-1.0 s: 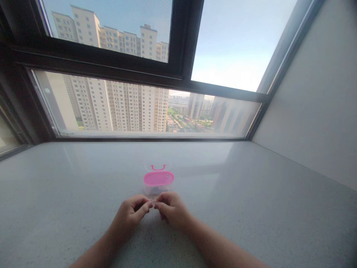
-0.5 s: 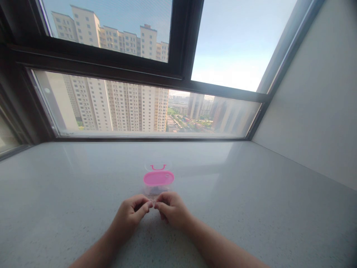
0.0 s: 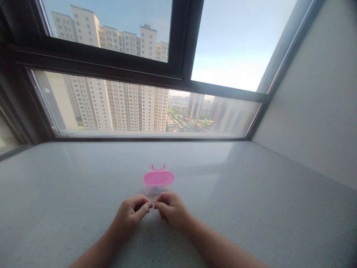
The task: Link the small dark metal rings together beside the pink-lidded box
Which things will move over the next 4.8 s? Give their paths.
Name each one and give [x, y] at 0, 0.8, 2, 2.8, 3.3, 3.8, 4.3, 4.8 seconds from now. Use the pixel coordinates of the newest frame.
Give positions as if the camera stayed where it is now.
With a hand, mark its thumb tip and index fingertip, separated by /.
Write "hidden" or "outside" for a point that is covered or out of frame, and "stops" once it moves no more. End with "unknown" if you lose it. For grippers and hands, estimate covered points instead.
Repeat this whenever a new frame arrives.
left hand: [152, 203]/[149, 212] [151, 203]/[149, 213] [151, 202]/[150, 212] [151, 203]/[155, 206] [151, 201]/[154, 204] [152, 202]/[152, 205] [151, 203]/[151, 206] [152, 203]/[150, 208]

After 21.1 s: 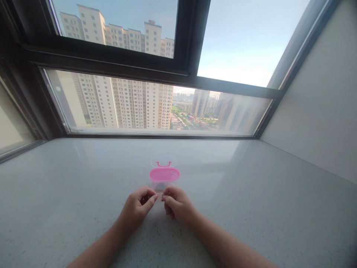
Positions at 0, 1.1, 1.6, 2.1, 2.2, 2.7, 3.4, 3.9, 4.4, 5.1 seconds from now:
small pale linked elastic rings: [160, 196] [160, 197] [161, 198] [160, 198] [158, 198] [152, 174] [160, 170] hidden hidden hidden
left hand: [158, 196]/[157, 202] [159, 198]/[159, 203] [160, 200]/[159, 206] [158, 202]/[157, 207] [158, 200]/[157, 205] [151, 174]/[151, 178] [159, 171]/[158, 174] [158, 168]/[158, 171] [143, 192]/[147, 185] [148, 200]/[153, 201]
right hand: [164, 199]/[163, 200] [161, 198]/[161, 201] [162, 199]/[162, 202] [162, 201]/[160, 203] [161, 200]/[159, 202] [163, 200]/[159, 200] [178, 184]/[176, 185] [186, 179]/[182, 181] [180, 181]/[175, 185] [163, 203]/[158, 199]

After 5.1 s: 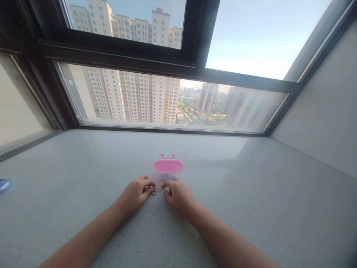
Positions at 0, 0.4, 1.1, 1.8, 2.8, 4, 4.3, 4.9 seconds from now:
left hand: [153, 188]/[157, 189] [153, 189]/[155, 190] [158, 185]/[160, 188] [159, 185]/[159, 186] [162, 188]/[160, 195] [159, 188]/[157, 196] stops
right hand: [167, 191]/[162, 188] [165, 192]/[163, 192] [160, 191]/[159, 190] [164, 187]/[164, 189] [160, 193]/[161, 196] [163, 183]/[165, 187] [162, 185]/[163, 189] [160, 195]/[159, 198]

